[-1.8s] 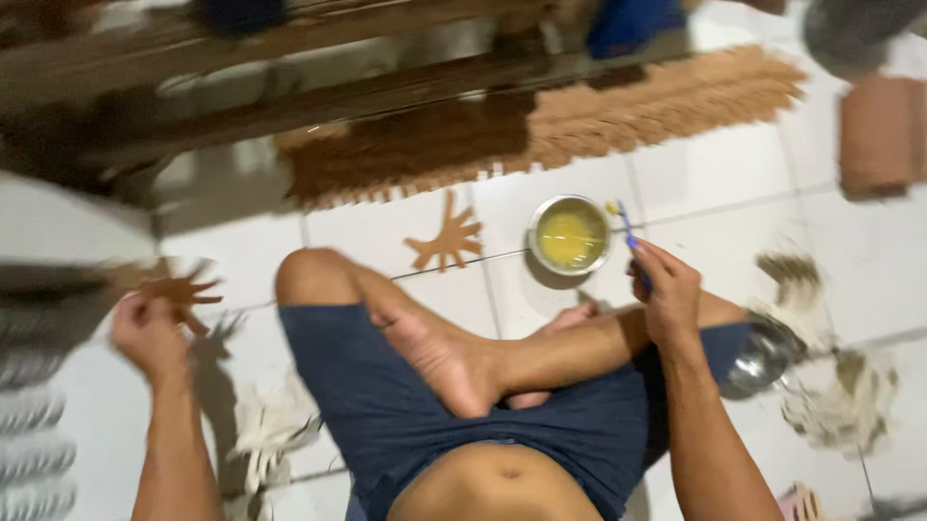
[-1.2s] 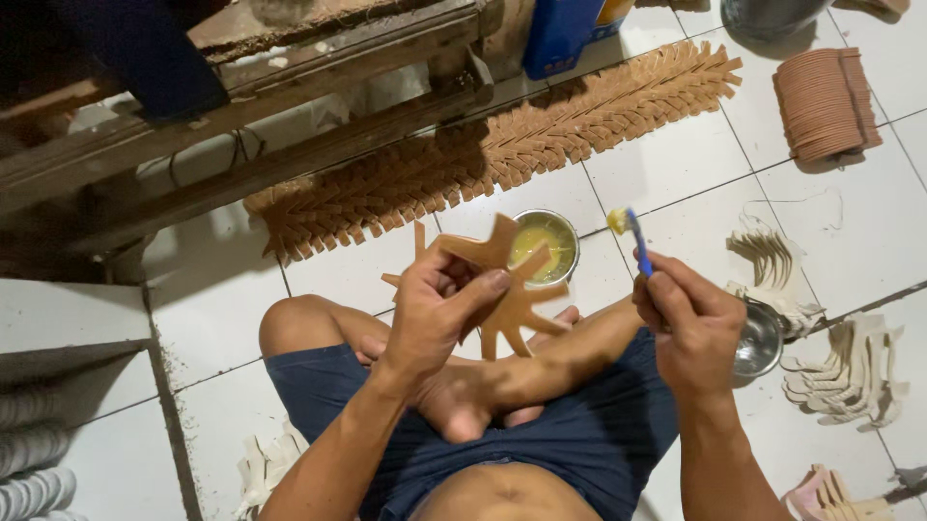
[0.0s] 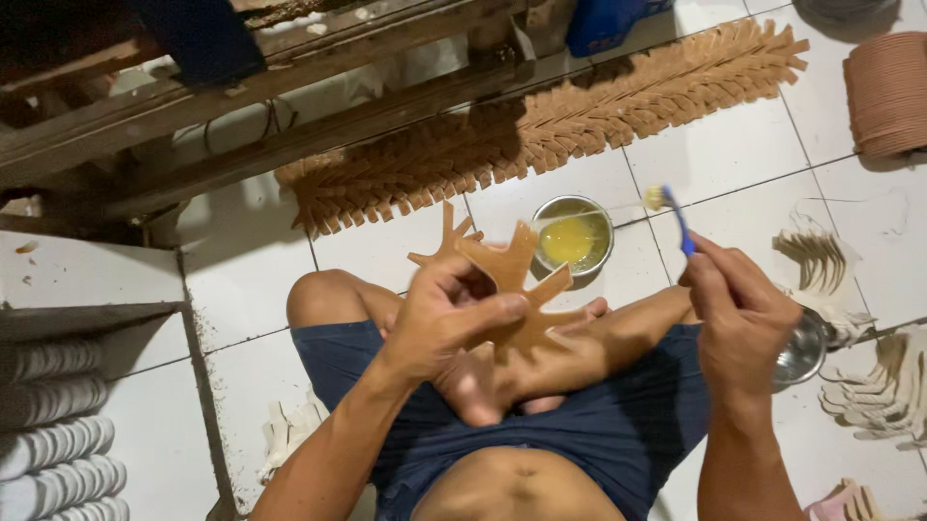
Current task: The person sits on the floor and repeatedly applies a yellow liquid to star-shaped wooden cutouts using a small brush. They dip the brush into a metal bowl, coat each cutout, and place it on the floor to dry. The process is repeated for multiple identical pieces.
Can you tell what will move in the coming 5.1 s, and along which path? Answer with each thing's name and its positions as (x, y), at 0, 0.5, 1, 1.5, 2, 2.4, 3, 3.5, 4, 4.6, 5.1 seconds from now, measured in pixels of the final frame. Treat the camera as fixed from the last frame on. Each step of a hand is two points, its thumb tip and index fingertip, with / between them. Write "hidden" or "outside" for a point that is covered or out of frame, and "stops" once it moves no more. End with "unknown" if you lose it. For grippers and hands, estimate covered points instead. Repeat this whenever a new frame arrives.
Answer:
tan star-shaped cutout: (519, 294) (518, 333) (505, 302) (515, 305) (487, 286) (497, 288) (478, 271) (479, 272) (484, 271) (468, 255) (470, 255)
blue toothbrush: (682, 232) (587, 270) (643, 277) (595, 280) (675, 236) (599, 280) (706, 243) (608, 286) (631, 247) (584, 269) (594, 281)
left hand: (515, 304)/(520, 276) (522, 325)/(537, 313) (510, 301)/(524, 278) (518, 298)/(531, 275) (514, 308)/(522, 277) (524, 300)/(538, 276) (507, 290)/(509, 258) (511, 275)/(522, 256) (511, 281)/(526, 265) (495, 249)/(510, 253) (498, 250)/(519, 264)
right hand: (690, 257)/(688, 232) (619, 291)/(613, 261) (658, 296)/(657, 273) (618, 308)/(613, 281) (686, 262)/(685, 237) (619, 304)/(619, 277) (714, 269)/(710, 246) (621, 303)/(616, 279) (646, 268)/(640, 248) (592, 293)/(588, 264) (600, 297)/(600, 270)

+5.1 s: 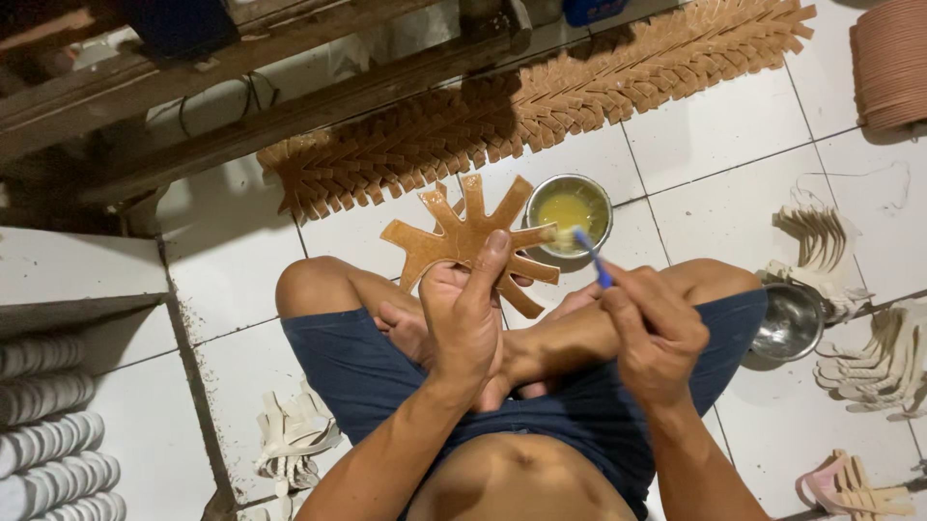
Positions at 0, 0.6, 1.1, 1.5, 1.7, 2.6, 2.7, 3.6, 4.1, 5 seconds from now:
tan star-shaped cutout: (469, 243) (481, 243) (457, 230) (450, 224) (470, 233) (482, 197) (477, 198) (421, 186) (263, 212) (273, 181)
blue toothbrush: (600, 268) (607, 235) (575, 251) (643, 216) (577, 222) (598, 248) (598, 242) (725, 222) (575, 215) (549, 216)
left hand: (499, 238)/(522, 252) (523, 249)/(536, 234) (501, 232)/(506, 215) (440, 238)/(458, 224) (489, 247)/(495, 247) (518, 208)/(521, 189) (515, 208)/(521, 192) (412, 215)/(426, 213) (255, 216)/(265, 217) (261, 199)/(269, 187)
right hand: (606, 284)/(606, 256) (583, 263)/(580, 249) (588, 272)/(589, 245) (648, 229)/(644, 214) (587, 228)/(586, 219) (613, 268)/(611, 243) (607, 264)/(605, 239) (728, 237)/(713, 231) (580, 227)/(576, 221) (555, 229)/(554, 227)

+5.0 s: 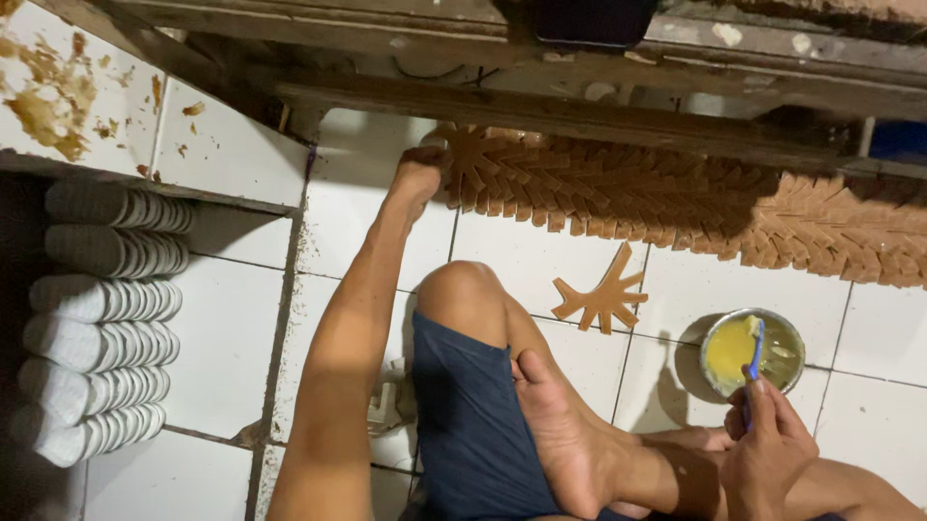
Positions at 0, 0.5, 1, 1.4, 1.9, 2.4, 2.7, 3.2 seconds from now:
tan star-shaped cutout: (604, 297) (604, 297) (633, 307) (688, 355) outside outside outside outside
blue toothbrush: (755, 363) (740, 367) (776, 384) (833, 420) outside outside outside outside
left hand: (441, 166)/(451, 156) (431, 169)/(440, 164) (636, 274)/(647, 282) (681, 321)/(683, 314) outside/(869, 486) outside/(849, 516) outside outside
right hand: (758, 385)/(750, 375) (748, 392)/(745, 382) (781, 398)/(787, 386) (850, 450)/(844, 425) outside outside outside outside

